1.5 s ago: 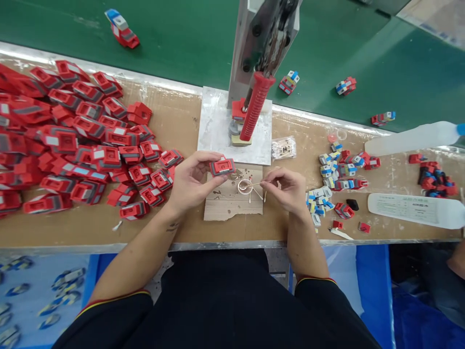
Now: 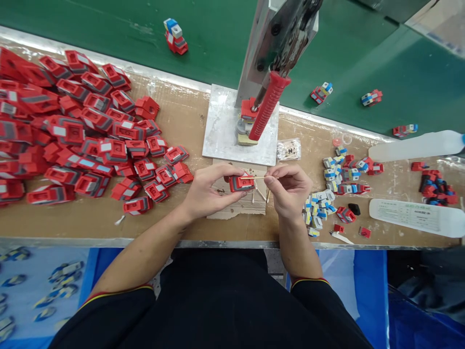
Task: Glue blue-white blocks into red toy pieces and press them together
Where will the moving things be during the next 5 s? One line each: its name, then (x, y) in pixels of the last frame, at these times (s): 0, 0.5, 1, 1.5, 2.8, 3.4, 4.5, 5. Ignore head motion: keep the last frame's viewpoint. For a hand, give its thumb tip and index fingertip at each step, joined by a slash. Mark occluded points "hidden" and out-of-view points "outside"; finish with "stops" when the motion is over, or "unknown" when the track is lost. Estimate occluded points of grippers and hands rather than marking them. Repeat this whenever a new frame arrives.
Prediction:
red toy piece: (241, 182) (239, 182) (234, 176) (230, 172) (237, 177) (235, 177) stops
thin wooden glue swab: (255, 177) (260, 177) (264, 183) (254, 185) (250, 183) (253, 181) (253, 183) (262, 190)
left hand: (248, 191)/(246, 177) (246, 188)/(244, 176) (239, 181)/(239, 172) (232, 177)/(234, 168) (239, 182)/(244, 176) (237, 180)/(244, 173) stops
right hand: (264, 176)/(271, 180) (269, 176)/(275, 180) (271, 180)/(277, 186) (254, 183)/(257, 188) (258, 181)/(264, 184) (260, 179)/(266, 185) (257, 182)/(262, 190) (268, 190)/(271, 197)

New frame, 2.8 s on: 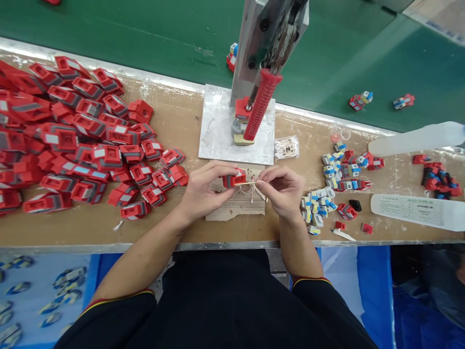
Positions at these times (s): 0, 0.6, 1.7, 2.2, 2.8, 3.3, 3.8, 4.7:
red toy piece: (234, 178) (231, 178) (230, 179) (229, 179) (233, 174) (237, 184) (223, 200) (227, 205)
blue-white block: hidden hidden hidden hidden hidden (317, 184) (281, 196) (247, 209)
thin wooden glue swab: (248, 183) (251, 182) (251, 183) (260, 190) stops
left hand: (236, 183)/(241, 177) (234, 181)/(240, 174) (234, 181)/(239, 173) (234, 184)/(236, 174) (229, 183)/(226, 164) (234, 190)/(231, 171) (227, 194)/(236, 172) (251, 217)/(245, 174)
right hand: (254, 182)/(261, 185) (257, 180)/(263, 185) (254, 183)/(259, 191) (265, 190)/(269, 197) (330, 173)/(330, 169) (304, 194)/(308, 171) (282, 206)/(284, 190) (238, 208)/(247, 212)

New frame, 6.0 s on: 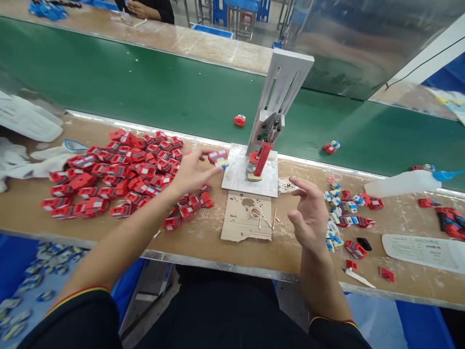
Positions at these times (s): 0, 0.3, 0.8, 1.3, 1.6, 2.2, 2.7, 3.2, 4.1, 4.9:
red press lever handle: (262, 160) (262, 160) (262, 160) (313, 39) (312, 46) stops
assembled red toy with blue-white block: (253, 161) (253, 161) (252, 161) (252, 154) (232, 171) (261, 209) (290, 219) (308, 217) (296, 151) (329, 159)
red toy piece: (217, 156) (211, 161) (211, 162) (211, 162) (211, 162) (211, 162) (211, 162) (211, 162) (213, 162) (227, 154)
blue-white block: (222, 164) (217, 166) hidden hidden hidden (216, 169) (216, 169) (216, 169) (216, 167) (231, 160)
left hand: (225, 170)/(219, 158) (216, 169)/(209, 164) (253, 166)/(256, 158) (249, 160)/(248, 157) (237, 176)/(239, 174) (259, 224)/(264, 192) (300, 227)/(312, 185) (310, 220)/(329, 187) (217, 169)/(214, 164) (232, 166)/(229, 152)
right hand: (279, 212)/(286, 182) (270, 199)/(270, 184) (254, 192)/(250, 178) (315, 71)/outside (253, 192)/(254, 160) (254, 234)/(259, 195) (275, 239)/(276, 202) unknown

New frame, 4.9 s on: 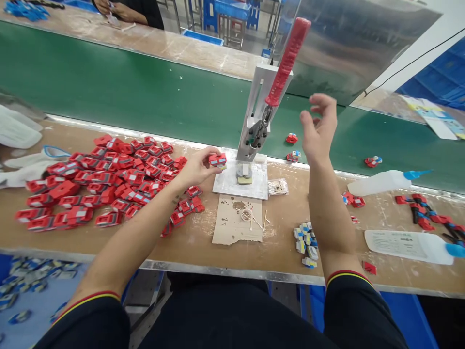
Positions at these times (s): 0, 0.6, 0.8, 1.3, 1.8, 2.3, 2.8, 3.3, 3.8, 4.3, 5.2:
red press lever handle: (288, 62) (290, 89) (275, 132) (262, 165) (256, 167) (252, 168) (250, 169) (249, 163) stops
red toy piece: (217, 159) (247, 160) (247, 159) (247, 161) (246, 161) (246, 161) (247, 161) (244, 162) stops
blue-white block: (220, 165) (247, 172) (247, 173) (247, 173) (246, 174) (246, 174) (247, 173) (244, 173) stops
thin wooden glue swab: (256, 222) (256, 222) (256, 222) (256, 222) (256, 222) (256, 222) (256, 222) (256, 222) (256, 222) (250, 219) (259, 204)
left hand: (222, 171)/(219, 157) (246, 169)/(241, 158) (246, 169)/(242, 157) (246, 169)/(241, 159) (247, 170)/(247, 158) (248, 170)/(249, 154) (248, 171)/(248, 160) (248, 172)/(246, 161) (214, 180)/(217, 164) unknown
right hand: (296, 119)/(304, 98) (258, 109)/(270, 81) (254, 137)/(261, 104) (259, 157)/(250, 138) (257, 171)/(248, 164) (253, 178)/(245, 164) (248, 179)/(239, 167) (240, 179)/(241, 174) (279, 197)/(278, 187) (251, 221)/(247, 222) (265, 200)/(273, 206)

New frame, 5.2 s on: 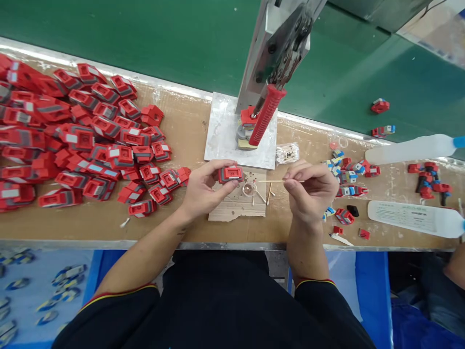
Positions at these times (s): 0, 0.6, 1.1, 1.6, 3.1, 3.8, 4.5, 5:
thin wooden glue swab: (270, 181) (251, 182) (250, 183) (253, 183) (253, 186) (245, 182) (243, 182) (249, 183)
red toy piece: (230, 174) (238, 187) (238, 188) (235, 187) (230, 173) (233, 178) stops
left hand: (239, 183)/(236, 166) (246, 198)/(240, 179) (246, 198)/(241, 180) (245, 196)/(239, 179) (237, 181)/(232, 167) (237, 186)/(238, 171) stops
right hand: (284, 179)/(292, 185) (260, 179)/(269, 184) (257, 180)/(266, 186) (260, 180)/(267, 188) (250, 184)/(253, 190) (252, 178)/(264, 182) (248, 180)/(257, 185) (255, 180)/(260, 187)

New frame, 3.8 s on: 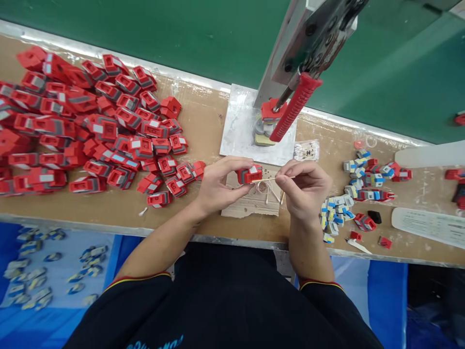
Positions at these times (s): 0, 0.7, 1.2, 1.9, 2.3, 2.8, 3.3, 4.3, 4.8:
thin wooden glue swab: (265, 179) (263, 180) (268, 181) (276, 192) (282, 195) (282, 195) hidden hidden hidden
red toy piece: (250, 174) (249, 174) (248, 176) (244, 172) (243, 173) (270, 188) (264, 191) (266, 206) (274, 185)
blue-white block: hidden hidden hidden hidden (327, 205) (318, 199) (299, 207) (282, 206) (281, 203)
left hand: (253, 183)/(257, 168) (254, 182)/(256, 168) (254, 182)/(254, 168) (248, 179)/(247, 164) (250, 183)/(247, 161) (272, 202)/(270, 167) (263, 198)/(265, 174) (263, 207)/(276, 209) (282, 223)/(284, 180)
right hand: (274, 176)/(284, 181) (268, 178)/(276, 184) (274, 178)/(280, 186) (270, 203)/(270, 193) (328, 206)/(322, 196) (309, 216)/(318, 185) (284, 216)/(296, 191) (272, 214)/(269, 200) (300, 194)/(282, 202)

